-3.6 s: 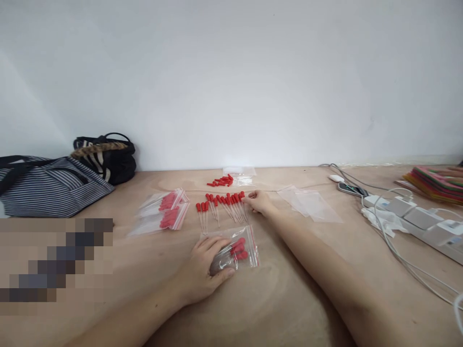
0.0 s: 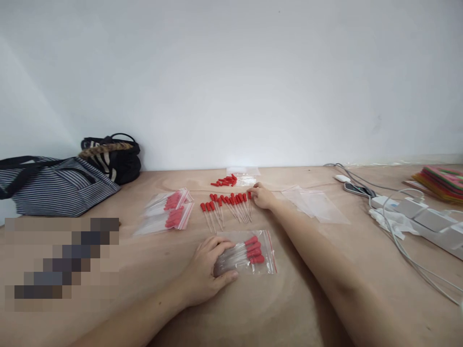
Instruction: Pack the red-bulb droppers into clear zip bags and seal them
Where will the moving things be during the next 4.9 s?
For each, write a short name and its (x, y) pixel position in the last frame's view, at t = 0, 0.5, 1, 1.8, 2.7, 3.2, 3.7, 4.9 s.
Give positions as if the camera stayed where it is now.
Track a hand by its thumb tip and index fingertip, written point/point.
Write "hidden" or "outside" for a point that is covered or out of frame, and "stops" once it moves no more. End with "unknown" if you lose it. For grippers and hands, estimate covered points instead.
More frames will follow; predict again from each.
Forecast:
clear zip bag: (245, 254) (246, 251) (246, 251) (246, 251) (246, 253) (243, 253) (241, 254) (251, 266)
red-bulb dropper: (250, 203) (260, 215) (270, 217) (278, 243) (285, 253) (262, 257) hidden hidden
left hand: (233, 273)/(236, 249) (235, 271)/(238, 246) (235, 269)/(238, 245) (235, 269)/(237, 245) (236, 270)/(238, 245) (238, 270)/(237, 243) (238, 270)/(236, 244) (241, 280)/(248, 252)
right hand: (253, 196)/(246, 193) (267, 209)/(260, 205) (279, 216)/(276, 216) (288, 233)/(285, 236) (294, 254)/(294, 255) (266, 263)/(269, 259) (264, 261)/(264, 256) (263, 251)/(272, 250)

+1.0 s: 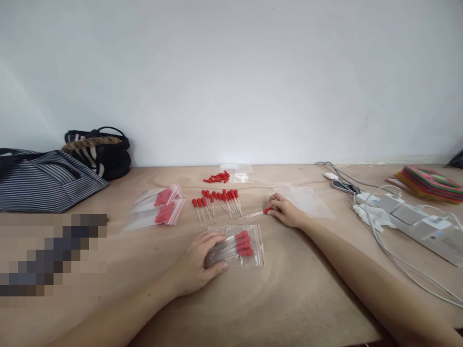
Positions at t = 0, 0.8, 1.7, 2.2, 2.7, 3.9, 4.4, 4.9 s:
clear zip bag: (235, 246) (235, 246) (235, 248) (233, 248) (231, 249) (240, 260) (283, 228) (259, 213)
red-bulb dropper: (258, 213) (264, 237) (270, 245) (248, 250) hidden hidden hidden hidden
left hand: (224, 263)/(228, 241) (224, 264)/(227, 240) (225, 264)/(228, 240) (227, 264)/(227, 239) (227, 264)/(226, 239) (230, 274)/(237, 246) (232, 274)/(244, 259) (250, 237)/(255, 224)
right hand: (269, 212)/(266, 213) (276, 228)/(273, 231) (281, 247)/(281, 249) (254, 256)/(257, 253) (252, 255)/(253, 251) (252, 246)/(261, 245) (297, 215)/(301, 217) (271, 213)/(277, 214)

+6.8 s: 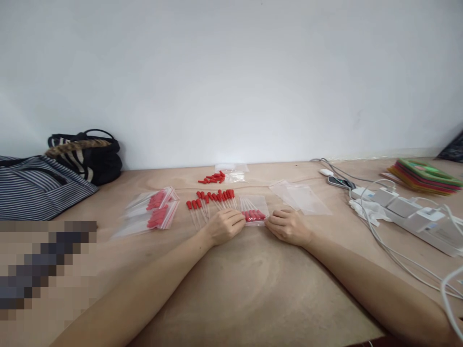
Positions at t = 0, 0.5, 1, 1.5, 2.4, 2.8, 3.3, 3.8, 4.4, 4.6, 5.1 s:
clear zip bag: (253, 212) (253, 211) (253, 210) (255, 214) (149, 207) (144, 207) stops
clear zip bag: hidden hidden hidden (292, 195) (286, 193) (286, 193) (281, 192) (222, 228) (199, 255) (205, 255) (207, 251)
left hand: (246, 223)/(246, 226) (252, 223)/(251, 225) (253, 223)/(256, 224) (255, 222)/(257, 211) (139, 212)/(150, 203) (172, 222)/(180, 205) (215, 232)/(221, 219) (212, 219)/(211, 216) (225, 285)/(224, 235) (226, 275)/(223, 231) (228, 277)/(228, 228)
right hand: (267, 225)/(270, 227) (259, 222)/(262, 226) (257, 224)/(260, 227) (272, 221)/(269, 222) (281, 198)/(285, 198) (284, 196)/(283, 196) (278, 192)/(279, 196) (230, 241)/(232, 237) (241, 236)/(239, 235) (238, 249)/(233, 248) (243, 273)/(222, 262)

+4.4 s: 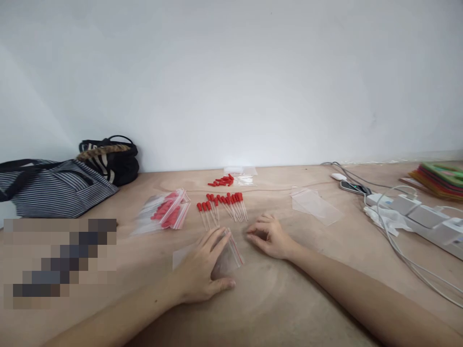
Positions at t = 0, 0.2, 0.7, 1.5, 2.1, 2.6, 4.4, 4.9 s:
clear zip bag: (210, 254) (215, 254) (217, 251) (217, 248) (217, 248) (221, 247) (234, 253) (234, 252)
red-bulb dropper: hidden (243, 205) (243, 205) (243, 205) (256, 205) (256, 227) (230, 253) (230, 252)
red-bulb dropper: hidden hidden hidden (241, 204) (241, 204) (241, 204) (252, 204) (267, 220)
left hand: (234, 285)/(233, 236) (235, 276)/(232, 232) (237, 277)/(237, 230) (231, 258)/(236, 230) (231, 259)/(236, 231) (236, 256)/(239, 229) (223, 274)/(227, 240) (222, 274)/(227, 240)
right hand: (249, 238)/(247, 237) (247, 251)/(242, 249) (252, 275)/(231, 262) (241, 203)/(248, 205) (254, 203)/(255, 194) (262, 219)/(261, 218) (247, 200)/(249, 195) (271, 206)/(271, 204)

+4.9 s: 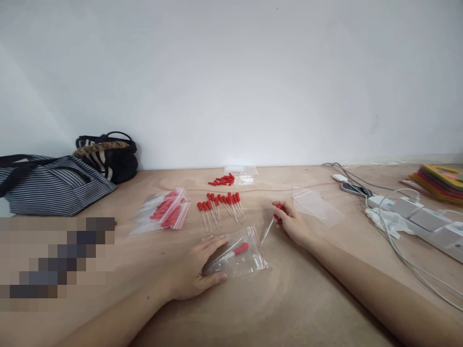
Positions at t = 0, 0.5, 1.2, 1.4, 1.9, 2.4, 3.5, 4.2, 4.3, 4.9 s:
red-bulb dropper: (271, 222) (261, 235) (238, 259) (235, 260) (233, 257) (234, 256) hidden hidden hidden hidden
red-bulb dropper: (239, 205) (239, 205) (239, 205) (239, 205) (240, 203) (259, 207) (242, 256) (235, 261) stops
red-bulb dropper: hidden hidden hidden hidden hidden (239, 206) (239, 206) (239, 206) (241, 204) (269, 222)
right hand: (273, 206)/(272, 205) (266, 227)/(268, 224) (248, 254)/(256, 244) (251, 248)/(256, 237) (236, 195)/(238, 193) (260, 191)/(261, 193) (257, 254)/(256, 245) (241, 195)/(240, 192) (236, 195)/(236, 192) (271, 204)/(273, 205)

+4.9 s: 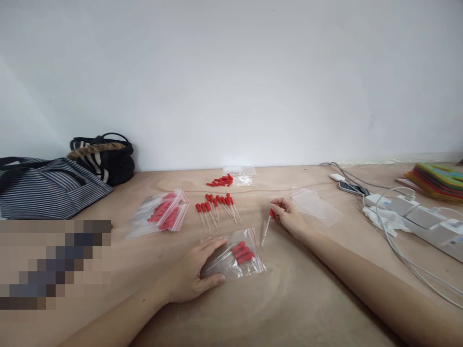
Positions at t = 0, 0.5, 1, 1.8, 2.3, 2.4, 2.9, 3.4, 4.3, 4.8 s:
red-bulb dropper: (268, 223) (259, 225) (238, 243) (231, 246) (230, 248) (231, 247) hidden hidden hidden hidden
red-bulb dropper: (234, 209) (234, 209) (234, 209) (234, 209) (234, 209) (235, 206) (271, 216) (274, 236) (250, 259) (239, 264)
right hand: (270, 204)/(272, 205) (270, 212)/(275, 213) (249, 234)/(250, 232) (253, 226)/(250, 222) (226, 207)/(232, 200) (228, 206)/(232, 202) (270, 210)/(275, 199) (274, 225)/(279, 221) (260, 257)/(255, 255) (253, 262)/(256, 258)

